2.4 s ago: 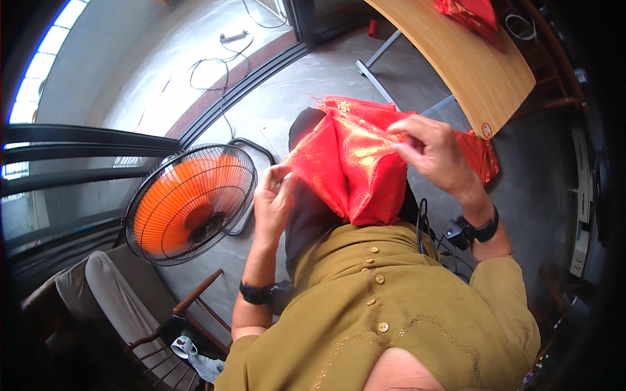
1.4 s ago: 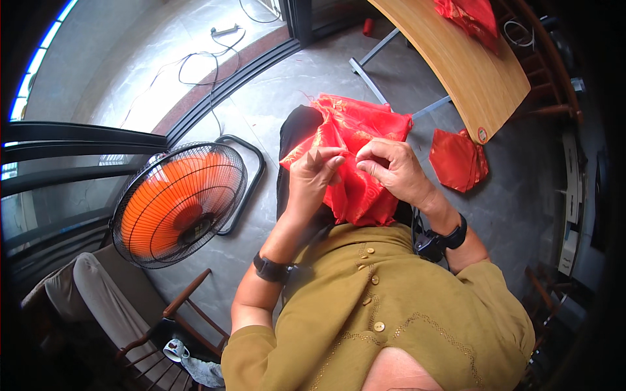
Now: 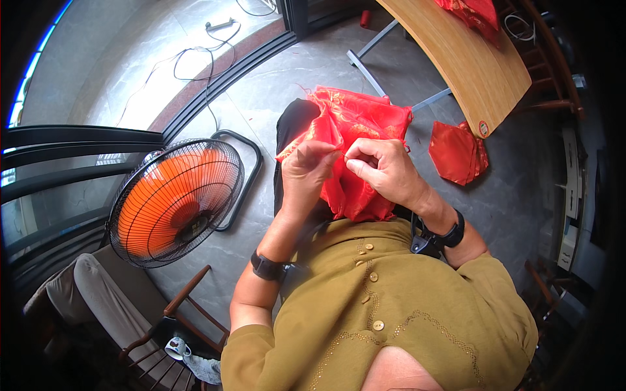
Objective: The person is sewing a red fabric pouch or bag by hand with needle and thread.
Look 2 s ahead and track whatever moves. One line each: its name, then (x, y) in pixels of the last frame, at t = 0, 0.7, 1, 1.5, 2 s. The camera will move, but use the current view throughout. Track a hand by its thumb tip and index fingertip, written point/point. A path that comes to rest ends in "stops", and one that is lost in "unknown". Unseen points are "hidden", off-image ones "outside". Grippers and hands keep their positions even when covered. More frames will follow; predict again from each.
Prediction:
small metal thread snips: hidden hidden hidden (324, 188) (312, 165)
sewing needle with red thread: (343, 153) (340, 153) (336, 154) (328, 143) (299, 101)
left hand: (335, 154)/(333, 149) (334, 156)/(333, 153) (335, 156)/(334, 153) (350, 186)/(345, 167) (332, 152)/(341, 153)
right hand: (354, 161)/(354, 159) (348, 157)/(350, 157) (343, 150)/(343, 147) (318, 125)/(322, 128) (282, 94)/(287, 93)

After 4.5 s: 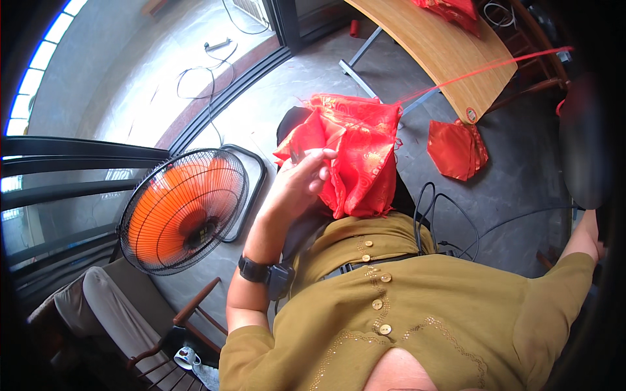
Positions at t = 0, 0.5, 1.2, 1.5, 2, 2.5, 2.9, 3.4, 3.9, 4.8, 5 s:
red satin fabric pouch: (348, 152) (348, 152) (348, 152) (346, 147) (341, 148) (331, 151) (331, 148) (326, 162) (325, 147) (328, 160) (326, 145)
small metal thread snips: (297, 156) (276, 168) (315, 165) (305, 168) (312, 184) (299, 186) (288, 187) (276, 188) (279, 193) stops
sewing needle with red thread: (479, 70) (527, 113) (355, 148) (346, 174) (305, 230) (311, 166) (312, 174) (296, 146) (294, 176) (289, 163) (295, 180)
left hand: (316, 152)/(330, 154) (304, 161)/(318, 163) (339, 165)/(349, 168) (322, 160)/(339, 157) (325, 185)/(334, 181) (279, 173)/(298, 164) (284, 180)/(301, 178) (289, 185)/(302, 193) (291, 190)/(303, 198) stops

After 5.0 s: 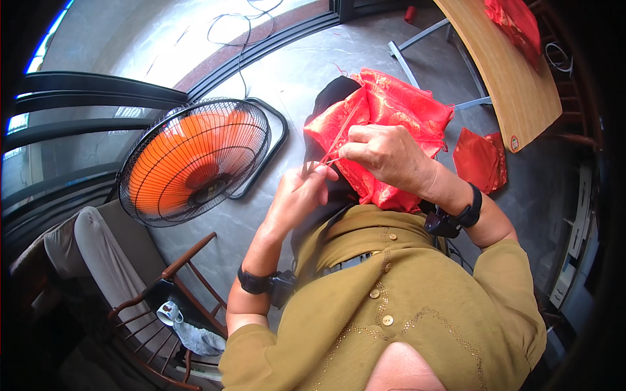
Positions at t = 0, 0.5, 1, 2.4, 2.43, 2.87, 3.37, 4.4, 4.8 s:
red satin fabric pouch: (377, 127) (380, 131) (376, 140) (376, 123) stops
sewing needle with red thread: (335, 159) (333, 146) (339, 130) (331, 151) (331, 151) (332, 152) (331, 150) (329, 147) (325, 157)
left hand: (323, 167)/(334, 180) (322, 167)/(333, 180) (318, 167)/(329, 179) (325, 168)/(334, 166) (325, 168)/(334, 166) (324, 167)/(334, 169) (322, 166)/(335, 169) (322, 165)/(336, 168) (326, 167)/(333, 174)
right hand: (359, 152)/(356, 152) (349, 141)/(348, 136) (352, 121)/(350, 121) (355, 147)/(348, 144) stops

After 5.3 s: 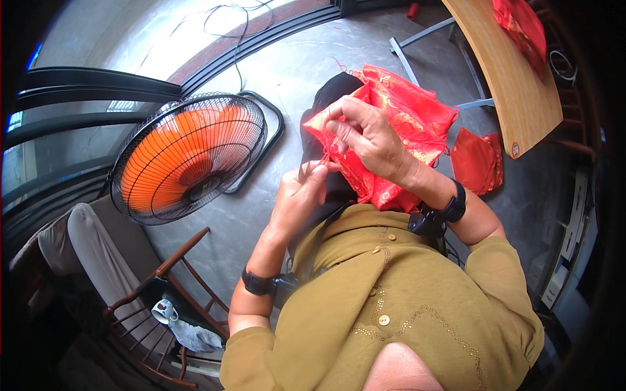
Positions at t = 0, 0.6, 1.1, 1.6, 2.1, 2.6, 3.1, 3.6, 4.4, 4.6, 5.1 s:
red satin fabric pouch: (383, 132) (380, 145) (380, 145) (382, 133) (380, 132) (380, 132) (381, 132) (380, 129) stops
small metal thread snips: (304, 174) (303, 173) (300, 173) (305, 174) (323, 180) (320, 178) (320, 176) (307, 176) (306, 179) (294, 173) (289, 171)
sewing needle with red thread: (326, 132) (340, 99) (330, 110) (326, 128) (348, 178) (347, 181) (355, 180) (363, 176) (337, 194) (338, 215) (330, 153)
left hand: (325, 166)/(337, 170) (323, 166)/(335, 170) (317, 164)/(331, 168) (322, 165)/(334, 167) (339, 171)/(342, 165) (335, 170)/(342, 165) (339, 169)/(350, 170) (325, 166)/(339, 164) (325, 171)/(342, 181) (319, 167)/(326, 173) (317, 167)/(316, 167)
right hand: (331, 125)/(329, 127) (345, 103)/(338, 108) (337, 117)/(330, 119) (331, 137)/(329, 140) (354, 183)/(355, 183) (350, 188)/(353, 189) (360, 181)/(362, 182) (370, 167)/(371, 167) (347, 196)/(350, 196) (346, 199)/(348, 197) (347, 150)/(351, 141)

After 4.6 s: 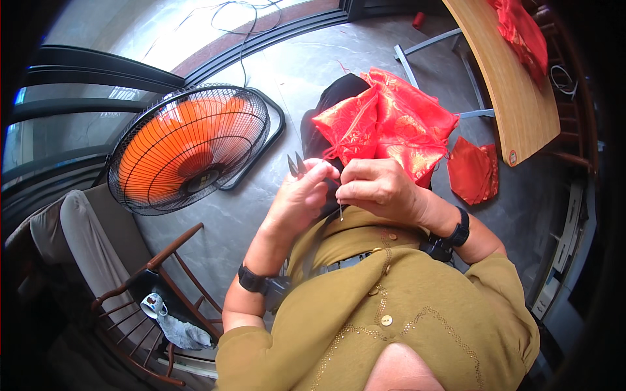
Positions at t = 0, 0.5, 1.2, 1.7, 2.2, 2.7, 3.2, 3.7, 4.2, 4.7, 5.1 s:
small metal thread snips: (297, 168) (292, 166) (299, 158) (300, 158) (294, 176) (307, 156) (299, 151) (294, 152) (306, 155) (305, 154) (307, 163)
sewing needle with red thread: (340, 211) (334, 150) (341, 149) (341, 158) (339, 169) (341, 162) (339, 162) (338, 163) (344, 159) (345, 154) (348, 163)
left hand: (323, 163)/(329, 170) (320, 164)/(319, 163) (337, 157)/(332, 149) (332, 156)/(330, 160) (321, 170)/(328, 175) (334, 150)/(337, 154) (329, 147)/(331, 153) (322, 148)/(324, 152) (336, 154)/(337, 158) (335, 152)/(336, 157) (340, 165)/(340, 158)
right hand: (348, 195)/(351, 194) (351, 147)/(355, 139) (355, 151)/(361, 147) (356, 153)/(362, 150) (357, 156)/(361, 152) (357, 166)/(360, 160) (354, 168)/(358, 162) (357, 169)/(360, 164) (352, 165)/(353, 158) (359, 154)/(358, 151) (361, 158)/(361, 163)

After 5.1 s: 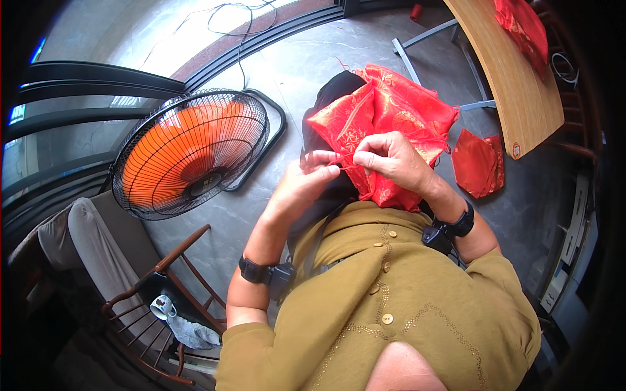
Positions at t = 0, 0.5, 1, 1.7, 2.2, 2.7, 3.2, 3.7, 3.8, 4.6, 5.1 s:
sewing needle with red thread: (346, 162) (347, 166) (346, 157) (344, 161) (344, 157) (343, 156) (346, 158) (349, 154) (350, 154) (357, 149) (363, 152)
left hand: (338, 165)/(338, 158) (339, 171)/(338, 170) (339, 170)/(339, 166) (344, 172)/(344, 169) (340, 160)/(341, 163) (339, 162)/(340, 161) (339, 161)/(340, 158) (337, 159)/(339, 156) (338, 160)/(339, 156) (345, 158)/(348, 154) (347, 161)/(350, 157)
right hand: (359, 157)/(359, 162) (358, 161)/(355, 165) (358, 153)/(353, 141) (349, 153)/(353, 155) (354, 156)/(355, 155) (355, 156)/(354, 150) (357, 161)/(357, 155) (361, 156)/(362, 154) (362, 153)/(363, 153) (374, 148)/(374, 144) (383, 151)/(386, 148)

